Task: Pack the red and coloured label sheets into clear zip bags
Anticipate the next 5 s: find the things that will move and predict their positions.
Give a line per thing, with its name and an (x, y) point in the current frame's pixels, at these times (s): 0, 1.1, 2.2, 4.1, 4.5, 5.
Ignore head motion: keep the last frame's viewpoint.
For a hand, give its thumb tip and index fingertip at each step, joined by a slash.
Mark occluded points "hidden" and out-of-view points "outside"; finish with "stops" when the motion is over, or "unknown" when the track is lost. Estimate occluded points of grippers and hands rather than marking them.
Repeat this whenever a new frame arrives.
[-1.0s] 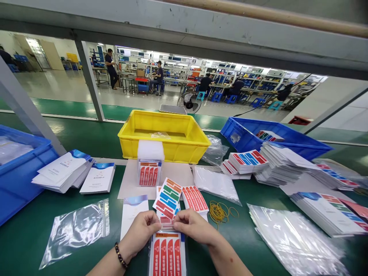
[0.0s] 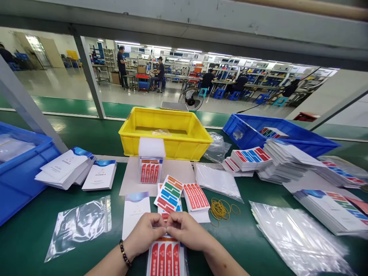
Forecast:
clear zip bag: (81, 225) (125, 268) outside (188, 249) stops
white and blue booklet: (136, 211) (136, 211) (136, 211) (105, 251) (162, 233) (152, 212)
multicoloured label sheet: (169, 194) (169, 194) (169, 194) (169, 195) (186, 181) (165, 227)
left hand: (168, 229)/(164, 232) (123, 249)/(114, 268) (125, 232)/(114, 255) (102, 246)/(104, 257) (163, 214)/(173, 224) (166, 214)/(173, 213)
right hand: (169, 230)/(171, 233) (133, 237)/(130, 222) (133, 253)/(128, 245) (176, 188)/(177, 182) (199, 170)/(194, 174) (192, 189)/(188, 192)

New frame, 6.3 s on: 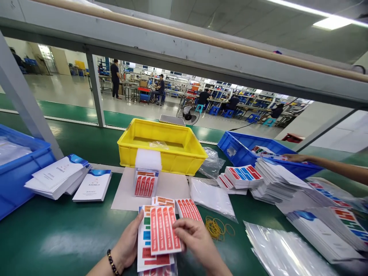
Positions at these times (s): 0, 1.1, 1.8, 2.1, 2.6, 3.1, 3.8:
clear zip bag: (168, 270) hidden (164, 257) (164, 264) (164, 269) (161, 258) (164, 254)
multicoloured label sheet: (149, 245) (164, 220) hidden hidden hidden hidden hidden
red label sheet: (164, 229) (164, 246) (187, 205) (176, 218) (169, 237) (161, 261) (166, 260)
left hand: (149, 211)/(160, 218) (163, 236)/(168, 238) (158, 244)/(157, 255) (163, 250)/(161, 263) (164, 244)/(158, 253) (162, 232)/(158, 242) (162, 234)/(159, 231)
right hand: (175, 227)/(175, 229) (175, 219)/(174, 223) (196, 201)/(197, 201) (186, 208)/(186, 202) (173, 218)/(173, 207) (163, 259)/(159, 248) (166, 240)/(159, 230)

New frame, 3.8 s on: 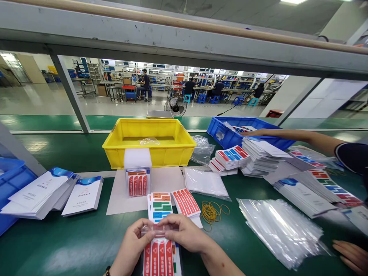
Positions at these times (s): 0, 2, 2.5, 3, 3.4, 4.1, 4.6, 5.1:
clear zip bag: (160, 251) (159, 242) (161, 245) (163, 252) (159, 269) outside (158, 268) (146, 245)
red label sheet: (159, 258) (159, 245) (160, 249) (162, 256) (159, 275) outside hidden hidden
right hand: (163, 236)/(156, 228) (168, 229)/(167, 229) (166, 233)/(165, 235) (161, 239)/(160, 242) (161, 250)/(159, 256) (180, 275)/(171, 240) (167, 272)/(163, 274) (158, 238)/(154, 244)

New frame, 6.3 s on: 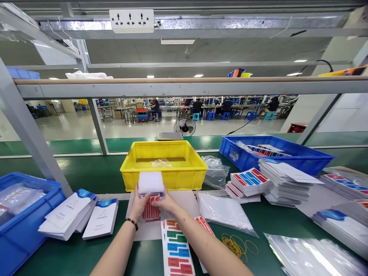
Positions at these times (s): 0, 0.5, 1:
left hand: (148, 190)/(139, 181) (150, 196)/(144, 185) (152, 203)/(141, 188)
right hand: (151, 203)/(156, 183) (154, 205)/(159, 186) (154, 210)/(158, 189)

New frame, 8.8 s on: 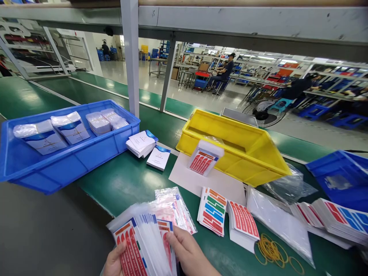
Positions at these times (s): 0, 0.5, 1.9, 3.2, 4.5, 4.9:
stack of packed label bags: (143, 244) (143, 243) (149, 241) (149, 242) (153, 242) (152, 243)
left hand: (129, 241)/(137, 238) (130, 240)/(139, 237) (133, 237)/(141, 234) stops
right hand: (169, 228)/(159, 231) (168, 228)/(165, 242) (176, 219)/(173, 210) (173, 222)/(165, 233) (180, 217)/(177, 204) (177, 220)/(174, 227)

